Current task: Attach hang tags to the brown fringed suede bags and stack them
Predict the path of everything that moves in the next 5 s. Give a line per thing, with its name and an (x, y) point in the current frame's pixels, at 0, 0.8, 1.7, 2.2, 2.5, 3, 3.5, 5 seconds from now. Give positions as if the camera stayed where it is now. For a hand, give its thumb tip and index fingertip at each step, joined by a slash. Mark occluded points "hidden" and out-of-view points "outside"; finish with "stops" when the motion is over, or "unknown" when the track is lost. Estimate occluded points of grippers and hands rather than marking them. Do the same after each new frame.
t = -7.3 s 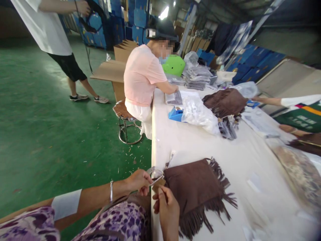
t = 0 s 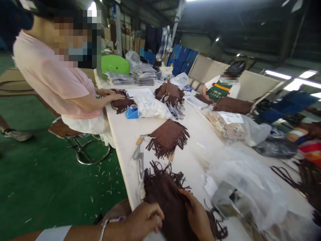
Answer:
brown fringed suede bag: (171, 204) hidden hidden (167, 211) (166, 216) (166, 223) (168, 224) (171, 224)
kraft paper hang tag: (171, 157) (171, 157) (171, 157) (171, 157) (171, 157) (170, 159) (159, 177) (147, 202)
left hand: (161, 222)/(162, 223) (147, 189)/(157, 168) unknown

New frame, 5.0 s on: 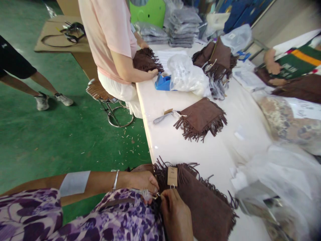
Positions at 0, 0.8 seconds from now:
left hand: (160, 196)/(159, 197) (153, 186)/(153, 186)
right hand: (165, 197)/(163, 200) (161, 188)/(157, 190)

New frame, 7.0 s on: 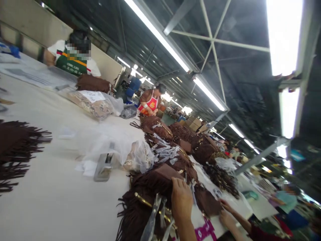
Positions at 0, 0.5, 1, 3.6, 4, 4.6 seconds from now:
brown fringed suede bag: (163, 177) outside outside outside stops
kraft paper hang tag: hidden hidden hidden (147, 154) (138, 155) outside

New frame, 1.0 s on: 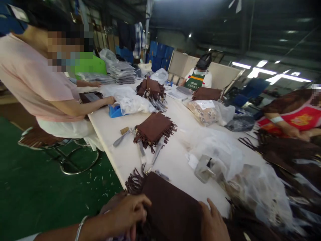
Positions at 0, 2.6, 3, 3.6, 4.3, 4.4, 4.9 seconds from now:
brown fringed suede bag: (171, 211) (166, 211) (166, 211) (166, 211) (166, 211) (166, 211) (161, 209)
kraft paper hang tag: hidden (283, 199) (273, 186) (170, 199) (167, 195) (167, 195) (165, 192)
right hand: (203, 215)/(198, 205) (290, 195)/(291, 199) (292, 194)/(285, 192) (200, 192)/(201, 192) (160, 201)/(158, 196) (154, 201)/(152, 189) (145, 186)/(144, 193)

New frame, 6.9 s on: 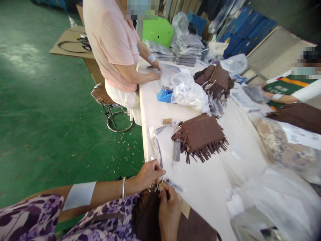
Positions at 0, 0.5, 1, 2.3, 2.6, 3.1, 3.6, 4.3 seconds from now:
left hand: (165, 171)/(160, 173) (165, 175)/(162, 173) (152, 181)/(153, 184) (151, 183)/(154, 187) (152, 182)/(155, 187) (151, 183)/(154, 187) (151, 183)/(154, 185) (150, 184)/(151, 185)
right hand: (164, 189)/(160, 187) (160, 187)/(159, 187) (160, 183)/(159, 187) (158, 188)/(157, 188) (158, 186)/(157, 189) (159, 188)/(158, 188) (158, 184)/(158, 189) (160, 184)/(157, 190)

